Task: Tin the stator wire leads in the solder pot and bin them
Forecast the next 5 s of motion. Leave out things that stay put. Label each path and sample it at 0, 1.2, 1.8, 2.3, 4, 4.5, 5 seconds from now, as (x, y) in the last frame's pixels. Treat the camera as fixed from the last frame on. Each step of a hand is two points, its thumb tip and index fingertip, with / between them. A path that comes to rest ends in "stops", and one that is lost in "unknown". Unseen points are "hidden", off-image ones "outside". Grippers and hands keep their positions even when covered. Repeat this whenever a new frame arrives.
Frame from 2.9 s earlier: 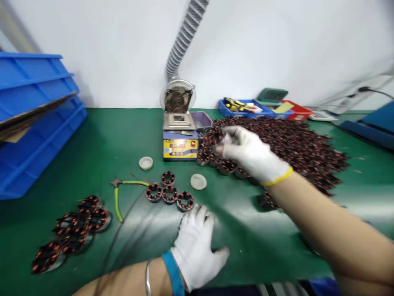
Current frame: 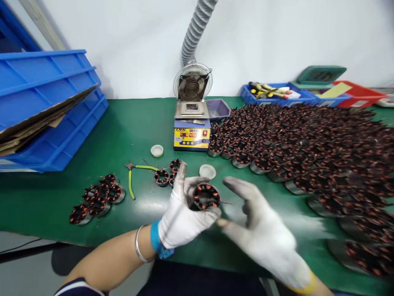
copper-wound stator: (205, 198) (239, 202) (232, 207) (229, 171) (188, 98) (193, 92) (237, 147)
left hand: (219, 208)/(187, 165) (209, 219)/(198, 228) (212, 196)/(203, 203) (228, 241)/(214, 241) unknown
right hand: (223, 208)/(226, 188) (233, 207)/(233, 191) (227, 211)/(229, 194) (227, 179)/(228, 163) (185, 97)/(198, 99) (189, 89)/(207, 95) (229, 166)/(229, 146)

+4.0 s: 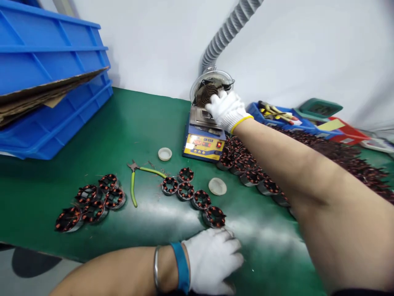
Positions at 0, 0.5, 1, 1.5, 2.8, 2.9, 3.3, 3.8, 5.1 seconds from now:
copper-wound stator: (212, 105) (220, 100) (266, 169) (231, 211) stops
copper-wound stator: hidden hidden hidden hidden (282, 276) outside (281, 290) (248, 246) (275, 253)
right hand: (209, 104)/(219, 107) (216, 96)/(229, 106) (250, 187)/(249, 165) (287, 252)/(312, 228) (306, 270)/(309, 281) (311, 279)/(313, 295) (309, 288)/(303, 295) unknown

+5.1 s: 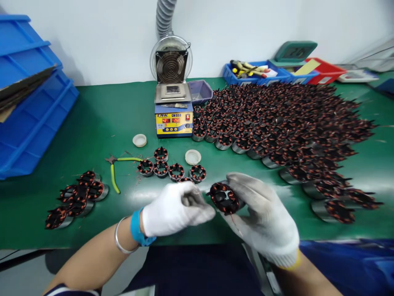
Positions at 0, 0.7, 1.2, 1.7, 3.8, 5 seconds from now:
copper-wound stator: (185, 182) (185, 182) (185, 182) (185, 182) (185, 182) (190, 191)
copper-wound stator: (225, 198) (204, 156) (207, 152) (205, 154) (211, 103) (207, 164)
left hand: (207, 201)/(195, 206) (223, 236)/(216, 221) (224, 235)/(216, 221) (223, 236)/(215, 221) (215, 235)/(212, 215) (216, 245)/(219, 221)
right hand: (229, 203)/(222, 186) (208, 161)/(198, 148) (209, 156)/(201, 144) (209, 156)/(202, 148) (200, 112)/(207, 99) (192, 185)/(206, 178)

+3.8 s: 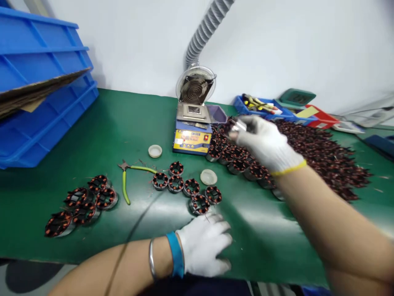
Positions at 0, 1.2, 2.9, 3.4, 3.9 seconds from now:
copper-wound stator: (199, 205) (205, 213) hidden hidden hidden
copper-wound stator: (238, 130) (226, 187) hidden hidden hidden
left hand: (232, 270)/(226, 244) (232, 281)/(234, 252) unknown
right hand: (227, 136)/(232, 125) (209, 207)/(223, 202) unknown

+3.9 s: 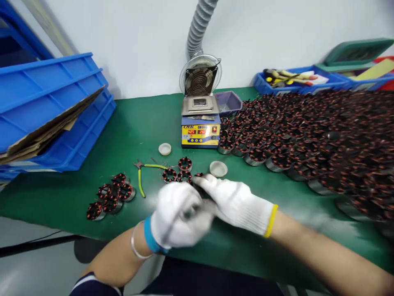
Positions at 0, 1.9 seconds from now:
copper-wound stator: (184, 177) (232, 217)
copper-wound stator: (169, 176) (212, 217)
copper-wound stator: (185, 164) (248, 208)
left hand: (208, 203)/(199, 212) (226, 259)/(229, 222)

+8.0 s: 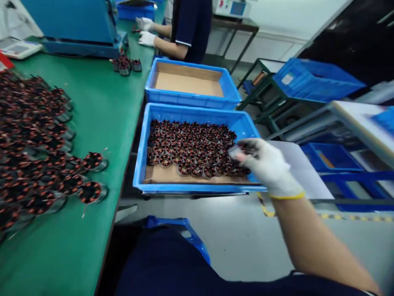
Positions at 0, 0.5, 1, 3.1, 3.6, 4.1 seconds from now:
copper-wound stator: (242, 151) (259, 167) (182, 163) (243, 175) (241, 179) (242, 180)
right hand: (218, 161)/(222, 148) (245, 171)/(254, 171) (182, 169)/(180, 158) (241, 182)/(254, 185) (236, 179)/(247, 181) (237, 178)/(244, 175)

